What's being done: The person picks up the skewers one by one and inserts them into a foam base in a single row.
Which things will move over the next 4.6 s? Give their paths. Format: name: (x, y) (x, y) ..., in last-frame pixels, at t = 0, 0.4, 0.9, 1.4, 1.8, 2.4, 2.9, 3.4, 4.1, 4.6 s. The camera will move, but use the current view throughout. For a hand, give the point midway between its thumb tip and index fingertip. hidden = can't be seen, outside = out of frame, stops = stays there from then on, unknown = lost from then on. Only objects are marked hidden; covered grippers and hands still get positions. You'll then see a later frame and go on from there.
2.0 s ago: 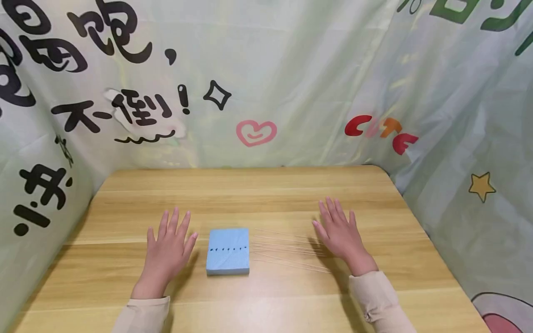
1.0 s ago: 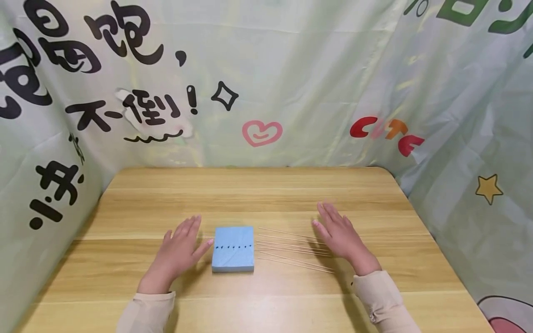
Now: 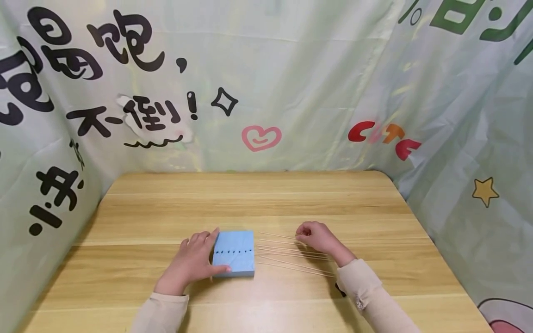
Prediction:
thin bamboo skewer: (292, 239) (291, 238) (290, 239) (291, 237) (294, 233) (289, 220) (282, 213) (258, 215) (226, 218) (217, 221)
right hand: (301, 238) (297, 239) (295, 240) (296, 240) (299, 234) (295, 225) (286, 220) (261, 220) (228, 226) (220, 230)

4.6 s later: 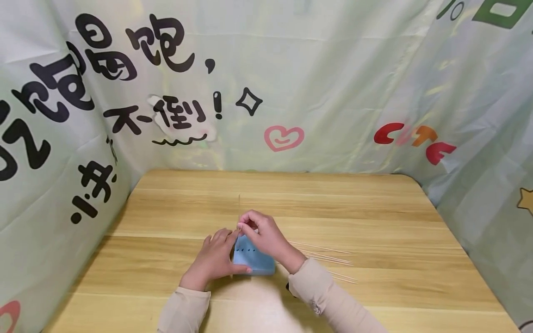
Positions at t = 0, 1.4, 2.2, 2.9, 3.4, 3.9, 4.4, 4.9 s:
thin bamboo skewer: (239, 219) (238, 235) stops
right hand: (242, 228) (252, 240) (301, 239) (326, 240) (325, 247) (324, 248) (325, 247) (328, 244)

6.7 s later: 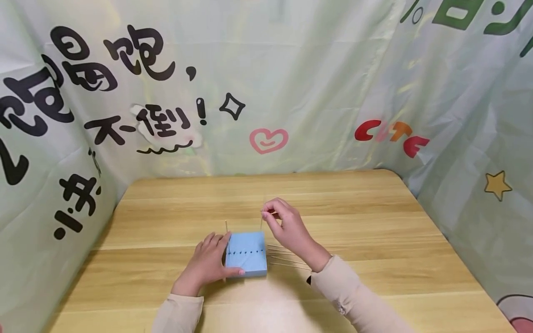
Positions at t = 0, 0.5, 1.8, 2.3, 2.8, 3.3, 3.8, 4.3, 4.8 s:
thin bamboo skewer: (263, 205) (243, 217) (236, 231) (233, 234) stops
right hand: (267, 215) (246, 225) (238, 240) (237, 245) (257, 237) (294, 231) (311, 234) (310, 248) (310, 252)

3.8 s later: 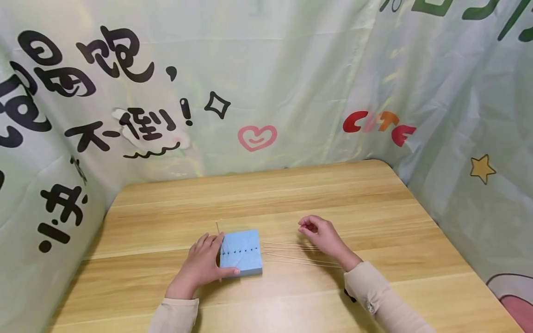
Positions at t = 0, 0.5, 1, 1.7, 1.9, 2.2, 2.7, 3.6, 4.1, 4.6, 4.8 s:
thin bamboo skewer: (298, 244) (298, 244) (298, 245) (300, 243) (300, 235) (298, 223) (281, 208) (240, 225) (234, 228) (234, 233) (233, 234)
right hand: (303, 229) (304, 243) (303, 247) (304, 244) (305, 239) (303, 227) (287, 216) (243, 232) (237, 236) (236, 244) (237, 245)

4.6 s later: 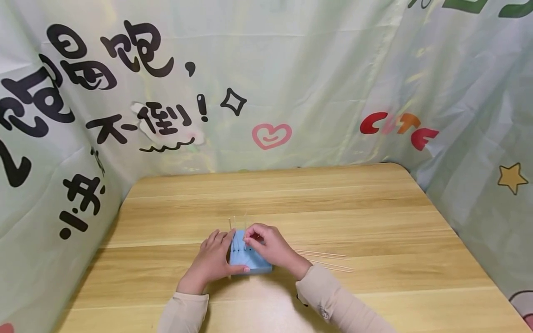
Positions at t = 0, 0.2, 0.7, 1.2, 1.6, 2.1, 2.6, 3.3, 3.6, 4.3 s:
right hand: (248, 242) (248, 244) (250, 242) (270, 236) (289, 233) (309, 233) (318, 242) (314, 253) stops

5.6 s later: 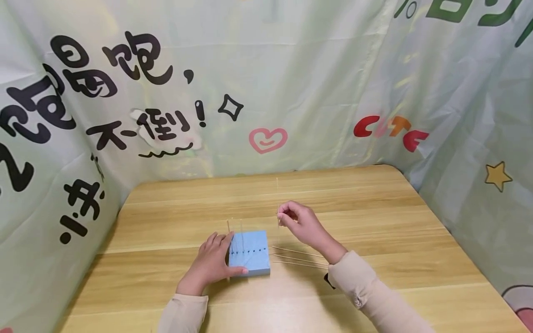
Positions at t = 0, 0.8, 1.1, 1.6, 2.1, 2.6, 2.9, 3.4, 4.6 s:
thin bamboo skewer: (278, 202) (254, 226) (252, 227) (248, 232) stops
right hand: (282, 217) (256, 227) (254, 227) (252, 237) (251, 242) (275, 236) (297, 235) (314, 239) (308, 252)

